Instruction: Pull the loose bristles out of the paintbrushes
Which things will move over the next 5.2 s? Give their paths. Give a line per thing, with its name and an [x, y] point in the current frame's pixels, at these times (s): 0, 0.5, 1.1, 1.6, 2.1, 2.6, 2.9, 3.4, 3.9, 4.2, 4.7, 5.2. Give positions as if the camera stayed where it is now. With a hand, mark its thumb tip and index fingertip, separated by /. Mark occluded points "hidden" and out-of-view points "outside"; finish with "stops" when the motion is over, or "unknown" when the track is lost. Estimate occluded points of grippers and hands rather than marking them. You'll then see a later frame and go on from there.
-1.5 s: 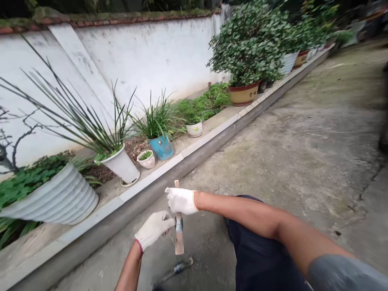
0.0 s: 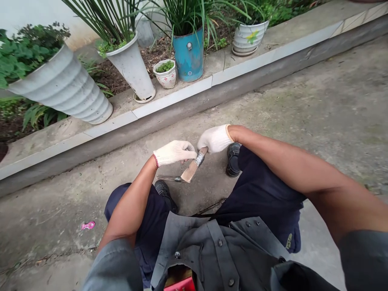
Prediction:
wooden brush with a wide silver wire band: [201, 157] [191, 118] [201, 152] [189, 121] [202, 146] [186, 128] [196, 134] [193, 127] [191, 119] [198, 133] [192, 134] [198, 129]
wooden brush with a narrow metal band: [173, 179] [175, 178] [174, 182] [176, 174] [176, 185] [175, 181] [176, 179] [176, 179] [176, 180] [176, 184] [175, 184] [174, 188]
left hand: [196, 154]/[192, 157] [189, 140]/[192, 143] [187, 148]/[182, 154] [190, 138]/[193, 146] [187, 151]/[183, 158] [189, 141]/[189, 150] [190, 150]/[189, 156] [189, 149]/[189, 153] [189, 142]/[192, 146] [189, 145]/[186, 153] [188, 139]/[187, 147] [191, 151]/[192, 155]
right hand: [211, 151]/[209, 152] [196, 127]/[199, 126] [212, 147]/[211, 148] [194, 130]/[197, 128] [210, 144]/[208, 145] [193, 136]/[196, 133] [197, 134]/[200, 133] unknown

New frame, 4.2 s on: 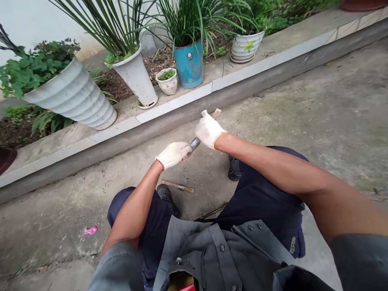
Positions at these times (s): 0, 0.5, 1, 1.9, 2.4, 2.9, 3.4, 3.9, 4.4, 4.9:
wooden brush with a wide silver wire band: [199, 137] [194, 138] [199, 133] [191, 154] [183, 153] [176, 157] [174, 151] [170, 174] [183, 128] [203, 132]
wooden brush with a narrow metal band: [178, 187] [177, 187] [176, 191] [170, 198] [169, 198] [172, 199] [172, 199] [172, 200] [173, 195] [175, 195]
left hand: [190, 149]/[188, 156] [190, 143]/[189, 150] [192, 154]/[194, 159] [179, 152]/[187, 150] [179, 141]/[185, 137] [167, 141]/[167, 141] unknown
right hand: [201, 136]/[202, 136] [199, 143]/[200, 142] [202, 131]/[203, 132] [198, 158]/[201, 155] [189, 160]/[194, 156] [183, 162]/[186, 161] [184, 153]/[185, 153] [181, 173]/[181, 173] [190, 135]/[192, 132] [207, 129]/[208, 131]

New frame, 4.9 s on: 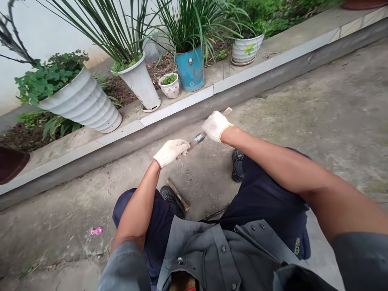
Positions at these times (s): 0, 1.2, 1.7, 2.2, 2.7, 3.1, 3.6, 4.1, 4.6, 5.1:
wooden brush with a wide silver wire band: [205, 133] [201, 147] [199, 125] [205, 144] [201, 127] [204, 143] [201, 127] [206, 146] [201, 128] [204, 145]
left hand: [188, 147]/[190, 149] [184, 146]/[183, 151] [190, 150]/[192, 152] [188, 146]/[187, 153] [195, 152]/[198, 153] [186, 144]/[186, 149] [193, 148]/[196, 149] [189, 147]/[190, 154] [192, 148]/[195, 151] [191, 151]/[188, 157]
right hand: [208, 131]/[210, 132] [208, 149]/[208, 147] [202, 132]/[206, 129] [214, 142]/[212, 143] [208, 131]/[208, 130] [211, 142]/[210, 143] [208, 131]/[209, 130] [217, 146]/[214, 147] [207, 132]/[209, 130] [209, 142]/[208, 143]

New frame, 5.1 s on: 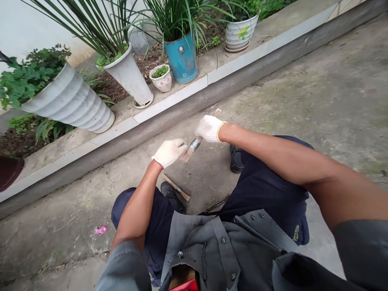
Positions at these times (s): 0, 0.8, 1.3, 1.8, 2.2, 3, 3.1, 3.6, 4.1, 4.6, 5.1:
wooden brush with a wide silver wire band: [199, 139] [195, 123] [200, 140] [195, 119] [200, 133] [200, 119] [203, 125] [193, 127] [204, 129] [193, 138] [202, 122]
left hand: [186, 147]/[184, 153] [190, 150]/[193, 153] [184, 140]/[184, 146] [193, 147]/[194, 152] [184, 141]/[183, 149] [192, 150]/[193, 156] [189, 147]/[190, 153] [186, 143]/[187, 150] [187, 145]/[188, 151] [182, 140]/[181, 146] [188, 146]/[191, 149]
right hand: [205, 136]/[204, 137] [204, 128]/[204, 126] [210, 139]/[208, 140] [204, 122]/[203, 121] [204, 131]/[204, 132] [207, 119]/[206, 119] [208, 123]/[209, 124] [199, 132]/[200, 130] [211, 128]/[210, 128] [203, 142]/[203, 141] [209, 124]/[207, 123]

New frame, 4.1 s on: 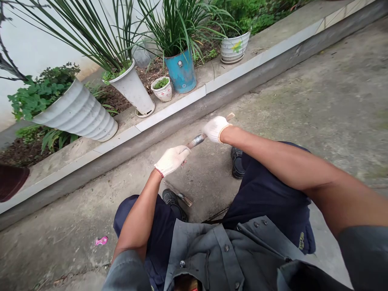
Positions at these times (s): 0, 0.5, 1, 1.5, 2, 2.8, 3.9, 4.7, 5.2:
wooden brush with a wide silver wire band: [204, 136] [194, 145] [202, 130] [200, 150] [197, 126] [193, 137] [197, 153] [207, 169] [180, 132]
wooden brush with a narrow metal band: [179, 193] [178, 194] [179, 192] [178, 193] [177, 196] [176, 194] [173, 200] [174, 219] [165, 218]
left hand: [188, 152]/[189, 158] [183, 148]/[182, 153] [189, 153]/[192, 156] [186, 152]/[184, 158] [191, 155]/[193, 159] [183, 148]/[185, 151] [182, 156]/[183, 160] [189, 176]/[191, 181] [177, 167]/[183, 167]
right hand: [211, 135]/[210, 135] [204, 149]/[204, 148] [209, 132]/[207, 131] [212, 151]/[210, 151] [207, 129]/[206, 127] [200, 141]/[200, 140] [203, 153]/[205, 153] [213, 167]/[212, 170] [185, 144]/[191, 140]

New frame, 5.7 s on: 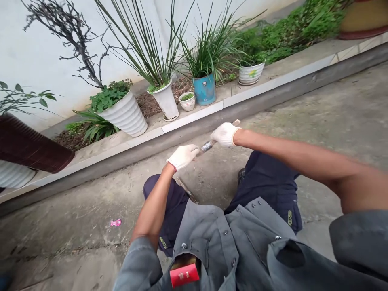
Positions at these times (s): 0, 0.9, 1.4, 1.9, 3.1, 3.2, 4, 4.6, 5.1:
wooden brush with a wide silver wire band: [213, 141] [221, 134] [220, 148] [218, 117] [205, 147] [205, 143] [211, 136] [205, 124] [211, 143]
wooden brush with a narrow metal band: [187, 189] [189, 192] [190, 195] hidden [189, 175] [188, 173] [190, 169] stops
left hand: [198, 150]/[198, 156] [207, 154]/[209, 159] [214, 158]/[217, 163] [208, 148]/[210, 153] [197, 137]/[196, 140] [198, 135]/[198, 139] [198, 133]/[197, 138] [204, 138]/[203, 143] [200, 141]/[199, 146]
right hand: [219, 142]/[218, 142] [227, 135]/[226, 135] [231, 155]/[235, 150] [227, 122]/[226, 118] [215, 146]/[214, 145] [212, 145]/[213, 144] [219, 137]/[218, 138] [209, 129]/[211, 128] [221, 142]/[219, 144]

